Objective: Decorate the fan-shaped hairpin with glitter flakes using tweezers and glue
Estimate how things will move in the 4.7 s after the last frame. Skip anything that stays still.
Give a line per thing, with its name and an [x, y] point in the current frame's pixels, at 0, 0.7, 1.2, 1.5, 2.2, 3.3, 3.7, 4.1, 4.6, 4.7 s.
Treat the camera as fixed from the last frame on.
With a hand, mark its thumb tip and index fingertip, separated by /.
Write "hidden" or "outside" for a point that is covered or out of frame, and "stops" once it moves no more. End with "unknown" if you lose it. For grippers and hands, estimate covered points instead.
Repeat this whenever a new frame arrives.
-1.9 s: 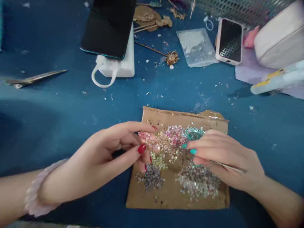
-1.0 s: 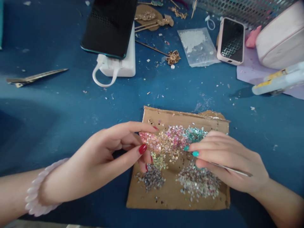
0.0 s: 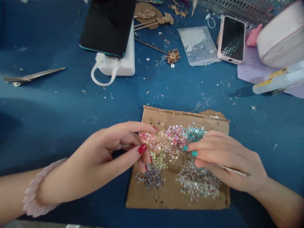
left hand: [142, 148]/[159, 133] [141, 147]/[157, 134] [141, 149]/[160, 132] [141, 157]/[161, 134] [140, 149]/[157, 133] [142, 147]/[155, 133] [142, 148]/[156, 134] [141, 145]/[156, 133] [142, 147]/[156, 133] [142, 150]/[157, 133]

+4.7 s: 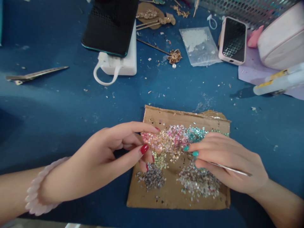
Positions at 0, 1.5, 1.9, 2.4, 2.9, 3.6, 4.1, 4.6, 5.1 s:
metal tweezers: [215, 164] [224, 170] [216, 166] [219, 170] [218, 170] [217, 166] [219, 169] stops
left hand: [144, 150]/[159, 133] [145, 149]/[154, 138] [145, 148]/[155, 137] [142, 156]/[156, 136] [143, 158]/[160, 136] [143, 154]/[155, 138] [145, 161]/[163, 128] [145, 162]/[159, 135] [144, 159]/[159, 137]
right hand: [197, 159]/[197, 160] [202, 163]/[203, 166] [197, 161]/[197, 162] [201, 167]/[199, 165] [200, 167]/[200, 164] [196, 160]/[198, 162] [199, 163]/[198, 164] [200, 162]/[199, 164] [198, 165]/[199, 164]

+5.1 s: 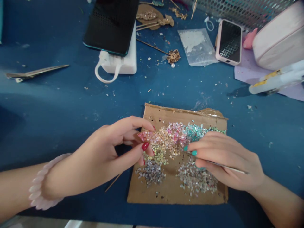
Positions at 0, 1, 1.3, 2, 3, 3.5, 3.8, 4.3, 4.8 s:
metal tweezers: [214, 163] [214, 161] [213, 163] [214, 162] [213, 169] [215, 169] [214, 166] stops
left hand: [144, 154]/[159, 132] [142, 152]/[158, 132] [143, 150]/[159, 132] [143, 151]/[158, 132] [143, 152]/[158, 133] [143, 147]/[155, 134] [142, 154]/[159, 126] [144, 146]/[156, 135] [144, 151]/[156, 134]
right hand: [197, 159]/[197, 159] [197, 158]/[197, 159] [195, 159]/[196, 159] [196, 155]/[196, 158] [194, 165]/[195, 163] [195, 163]/[196, 163] [194, 160]/[195, 159] stops

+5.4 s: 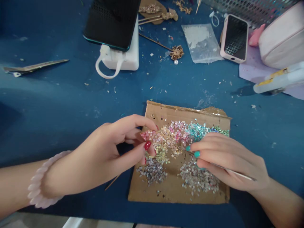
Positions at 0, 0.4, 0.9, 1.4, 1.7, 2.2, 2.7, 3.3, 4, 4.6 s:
fan-shaped glitter hairpin: [151, 137] [152, 140] [153, 142] [151, 137] [151, 138] [151, 138] [151, 138] [151, 139] [149, 147] [150, 150]
metal tweezers: [218, 166] [233, 173] [225, 189] [200, 167] [197, 167] [199, 170] [197, 172] [200, 171] [209, 138] [203, 138]
left hand: [145, 154]/[160, 131] [148, 153]/[161, 135] [146, 151]/[159, 141] [146, 145]/[157, 133] [144, 146]/[156, 135] [144, 147]/[157, 135] [144, 146]/[158, 135] [146, 145]/[158, 134] [150, 156]/[162, 143] [154, 156]/[154, 148]
right hand: [198, 158]/[199, 159] [205, 167]/[202, 162] [191, 176]/[193, 173] [179, 164]/[181, 161] [176, 164]/[179, 161] [179, 165]/[181, 163] [178, 164]/[179, 162] [181, 167]/[181, 167] [207, 134]/[203, 138] [201, 133]/[200, 137]

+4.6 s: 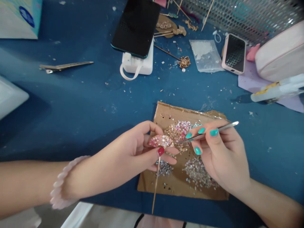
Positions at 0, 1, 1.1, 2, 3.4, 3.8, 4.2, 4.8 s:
fan-shaped glitter hairpin: [161, 142] [162, 146] [162, 146] [162, 148] [163, 152] stops
metal tweezers: [208, 133] [208, 138] [208, 138] [217, 146] [220, 153] [222, 161] [223, 170] [228, 149]
left hand: [164, 148]/[165, 141] [165, 154]/[178, 137] [165, 154]/[178, 138] [166, 155]/[178, 139] [164, 159]/[180, 146] [163, 161]/[181, 151] [164, 161]/[181, 151] [165, 159]/[181, 142]
right hand: [206, 129]/[205, 132] [201, 138]/[199, 138] [201, 138]/[198, 138] [201, 145]/[197, 146] [196, 152]/[194, 152] [196, 158]/[195, 159] [201, 164]/[192, 167] [219, 151]/[213, 144]

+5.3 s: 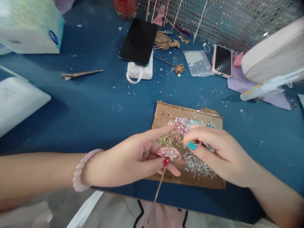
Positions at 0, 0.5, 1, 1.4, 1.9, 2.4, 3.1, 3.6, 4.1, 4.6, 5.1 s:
fan-shaped glitter hairpin: [168, 154] [175, 166] [173, 167] [172, 166] [171, 161] [169, 146] [164, 127] [164, 129] [164, 129] [164, 128] [164, 123]
metal tweezers: [209, 147] hidden hidden hidden hidden hidden [174, 200] [173, 198] [172, 201] [171, 200] [162, 190]
left hand: [169, 161]/[182, 127] [175, 176]/[192, 137] [173, 178]/[192, 139] [171, 174]/[190, 140] [168, 169]/[186, 139] [169, 152]/[182, 130] [164, 135]/[177, 114] [165, 137]/[178, 117] [165, 138]/[178, 118] [163, 135]/[176, 117] [162, 130]/[176, 112]
right hand: [189, 143]/[187, 150] [188, 164]/[188, 175] [187, 167]/[194, 178] [186, 167]/[191, 179] [184, 159]/[186, 170] [185, 146]/[185, 154] [158, 213]/[151, 201] [159, 207]/[155, 195] [159, 209]/[156, 198] [158, 208]/[154, 198] [147, 194]/[145, 188]

